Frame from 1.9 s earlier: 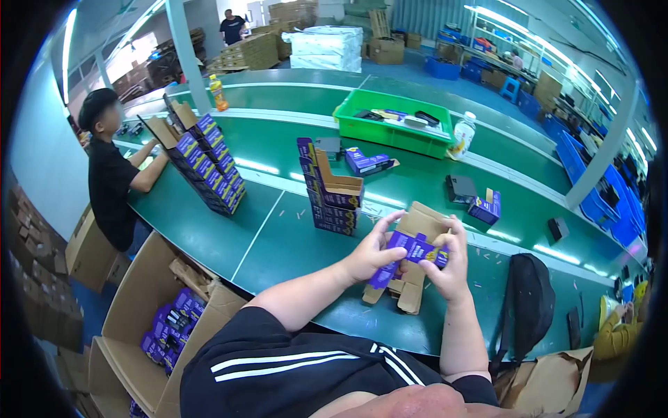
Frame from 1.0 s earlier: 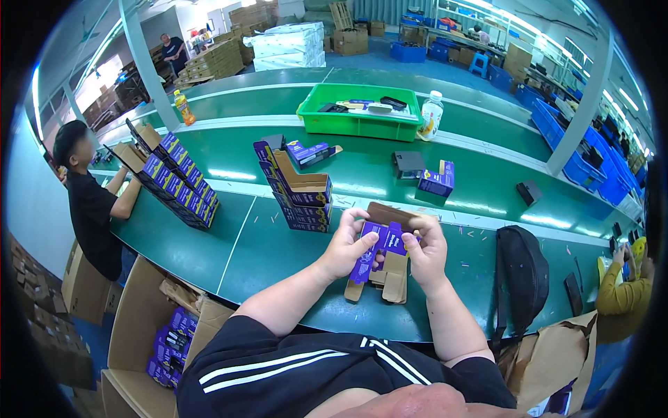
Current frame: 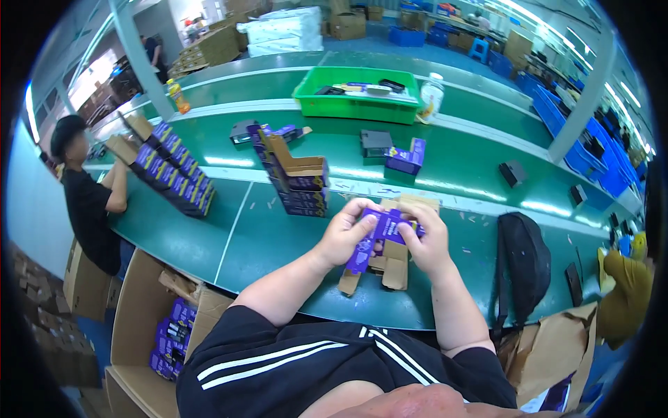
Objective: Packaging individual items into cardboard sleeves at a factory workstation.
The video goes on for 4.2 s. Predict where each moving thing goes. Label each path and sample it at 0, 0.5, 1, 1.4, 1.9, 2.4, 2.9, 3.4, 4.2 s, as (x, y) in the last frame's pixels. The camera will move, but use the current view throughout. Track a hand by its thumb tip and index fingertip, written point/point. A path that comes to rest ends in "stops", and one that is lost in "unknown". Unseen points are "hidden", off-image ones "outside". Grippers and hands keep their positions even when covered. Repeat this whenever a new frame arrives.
purple cardboard box: (382, 228) (178, 365) (297, 260) (415, 222) (481, 167) (349, 143) stops
purple cardboard box: hidden hidden hidden hidden (423, 223) (416, 223) (394, 235) (441, 212) (364, 268)
left hand: (375, 220)/(379, 208) (337, 279)/(341, 261) (363, 246)/(366, 229) (390, 232)/(396, 208) (384, 208)/(384, 188) (387, 216)/(385, 192) (384, 234)/(378, 193) (412, 216)/(407, 189) (367, 255)/(374, 231)
right hand: (401, 229)/(397, 215) (365, 276)/(361, 264) (382, 240)/(383, 235) (413, 228)/(409, 219) (473, 190)/(468, 186) (424, 231)/(426, 213) (412, 237)/(430, 211) (448, 211)/(443, 201) (392, 258)/(385, 247)

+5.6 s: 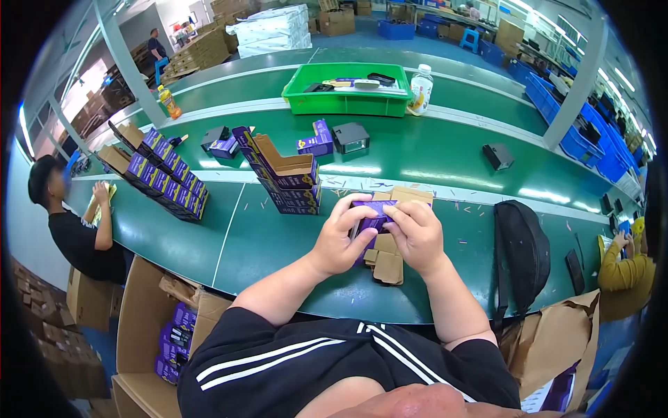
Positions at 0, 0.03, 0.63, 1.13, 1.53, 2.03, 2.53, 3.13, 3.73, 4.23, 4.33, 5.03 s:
purple cardboard box: (372, 217) (373, 218) (388, 222) (308, 124) stops
purple cardboard box: hidden hidden hidden (404, 220) (401, 215) (396, 221) (398, 219) (408, 230) (394, 233) (389, 218) stops
left hand: (373, 233)/(376, 213) (374, 233)/(377, 213) (374, 224)/(379, 198) (369, 212)/(368, 189) (370, 209)/(369, 188) (381, 228)/(387, 200) (376, 217)/(363, 182) (385, 229)/(379, 186) (377, 229)/(381, 191) (365, 210)/(366, 196) (363, 210)/(366, 195) (364, 216)/(365, 199)
right hand: (388, 222)/(386, 209) (388, 223)/(386, 210) (404, 220)/(401, 209) (472, 182)/(467, 180) (414, 213)/(421, 196) (398, 232)/(402, 210) (415, 211)/(411, 200) (414, 218)/(404, 210) (407, 222)/(397, 213) (397, 231)/(400, 200) (395, 235)/(401, 201) (398, 232)/(402, 205)

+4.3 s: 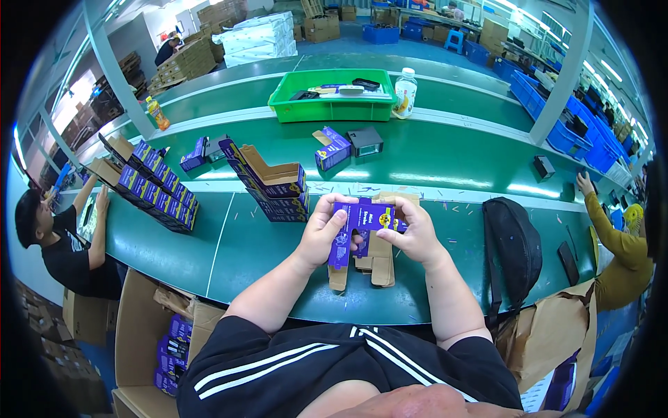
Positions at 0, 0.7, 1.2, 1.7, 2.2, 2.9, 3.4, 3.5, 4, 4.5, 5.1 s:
purple cardboard box: (363, 219) (363, 221) (359, 223) (365, 219) (425, 191) (520, 158) stops
purple cardboard box: hidden hidden hidden hidden (400, 228) (401, 217) (408, 207) (399, 217) (404, 212) (408, 212) (415, 220)
left hand: (345, 214)/(348, 200) (346, 220)/(347, 204) (360, 233)/(360, 214) (364, 241)/(364, 219) (363, 213)/(359, 186) (375, 215)/(371, 189) (373, 212)/(369, 189) (375, 216)/(381, 199) (379, 211)/(378, 191) (378, 213)/(371, 195) (390, 221)/(383, 189)
right hand: (379, 238)/(383, 204) (381, 234)/(383, 207) (376, 227)/(374, 214) (379, 227)/(379, 216) (429, 185)/(422, 183) (405, 218)/(411, 195) (407, 220)/(411, 203) (398, 228)/(407, 212) (401, 226)/(413, 208) (410, 206)/(408, 197) (410, 207)/(402, 202)

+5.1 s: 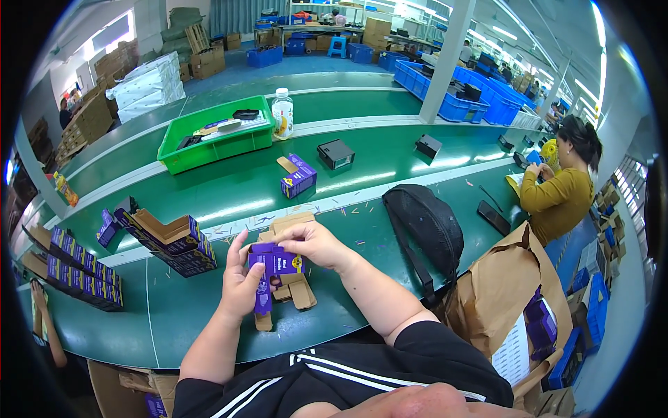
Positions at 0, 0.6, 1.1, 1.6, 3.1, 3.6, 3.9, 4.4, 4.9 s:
purple cardboard box: (273, 262) (255, 268) (220, 273) (351, 162) (292, 168) stops
purple cardboard box: hidden hidden hidden (278, 258) (255, 259) (257, 255) (267, 258) (266, 260) (261, 263)
left hand: (262, 264)/(248, 234) (254, 267)/(253, 252) (244, 282)/(242, 264) (234, 261)/(230, 239) (251, 267)/(240, 238) (249, 262)/(234, 237) (258, 262)/(240, 232) (253, 259)/(245, 231) (255, 264)/(251, 246)
right hand: (283, 241)/(275, 238) (270, 260)/(261, 246) (260, 261)/(256, 250) (366, 182)/(362, 182) (270, 260)/(265, 242) (274, 243)/(268, 233) (278, 240)/(271, 236) (276, 247)/(265, 240) (274, 254)/(268, 241)

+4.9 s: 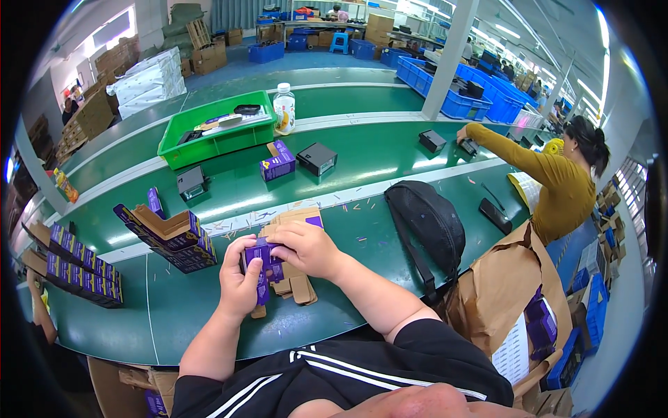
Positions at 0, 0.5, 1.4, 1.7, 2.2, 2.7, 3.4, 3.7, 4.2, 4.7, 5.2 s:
purple cardboard box: (263, 259) (262, 259) (364, 159) (228, 189) stops
purple cardboard box: hidden hidden (285, 248) (285, 248) (257, 266) (224, 298) (219, 288) (212, 286) (225, 293) (211, 294) (201, 300)
left hand: (256, 261)/(252, 242) (258, 260)/(253, 240) (240, 253)/(235, 232) (239, 256)/(234, 236) (224, 270)/(217, 254) (228, 297)/(227, 267) (226, 287)/(214, 267) (223, 283)/(210, 258) (235, 288)/(219, 248) (228, 282)/(226, 256) (229, 286)/(227, 267)
right hand: (276, 250)/(270, 237) (277, 247)/(274, 243) (372, 177)/(363, 182) (337, 194)/(333, 203) (274, 263)/(272, 250) (249, 294)/(240, 272) (248, 265)/(240, 257) (247, 263)/(240, 257) (257, 257)/(248, 252) (250, 277)/(241, 267) (247, 275)/(242, 269)

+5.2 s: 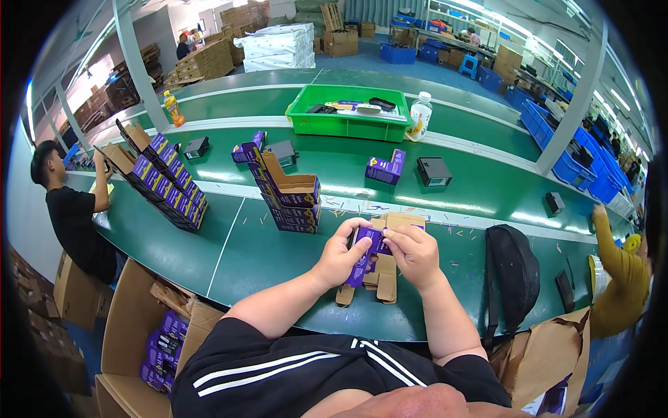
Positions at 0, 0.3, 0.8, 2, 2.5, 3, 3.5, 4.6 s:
purple cardboard box: (371, 243) (392, 240) (478, 188) (525, 182) stops
purple cardboard box: hidden hidden (422, 236) (396, 238) (391, 234) (399, 239) (397, 240) (391, 241)
left hand: (369, 246)/(371, 229) (383, 250)/(387, 230) (382, 217)/(384, 206) (390, 231)/(390, 215) (387, 232)/(378, 206) (393, 236)/(386, 205) (388, 236)/(391, 216) (387, 235)/(388, 223)
right hand: (390, 242)/(390, 235) (401, 239)/(398, 232) (498, 204)/(490, 202) (408, 247)/(409, 224) (405, 234)/(403, 225) (414, 226)/(409, 220) (413, 232)/(404, 225) (405, 236)/(403, 229)

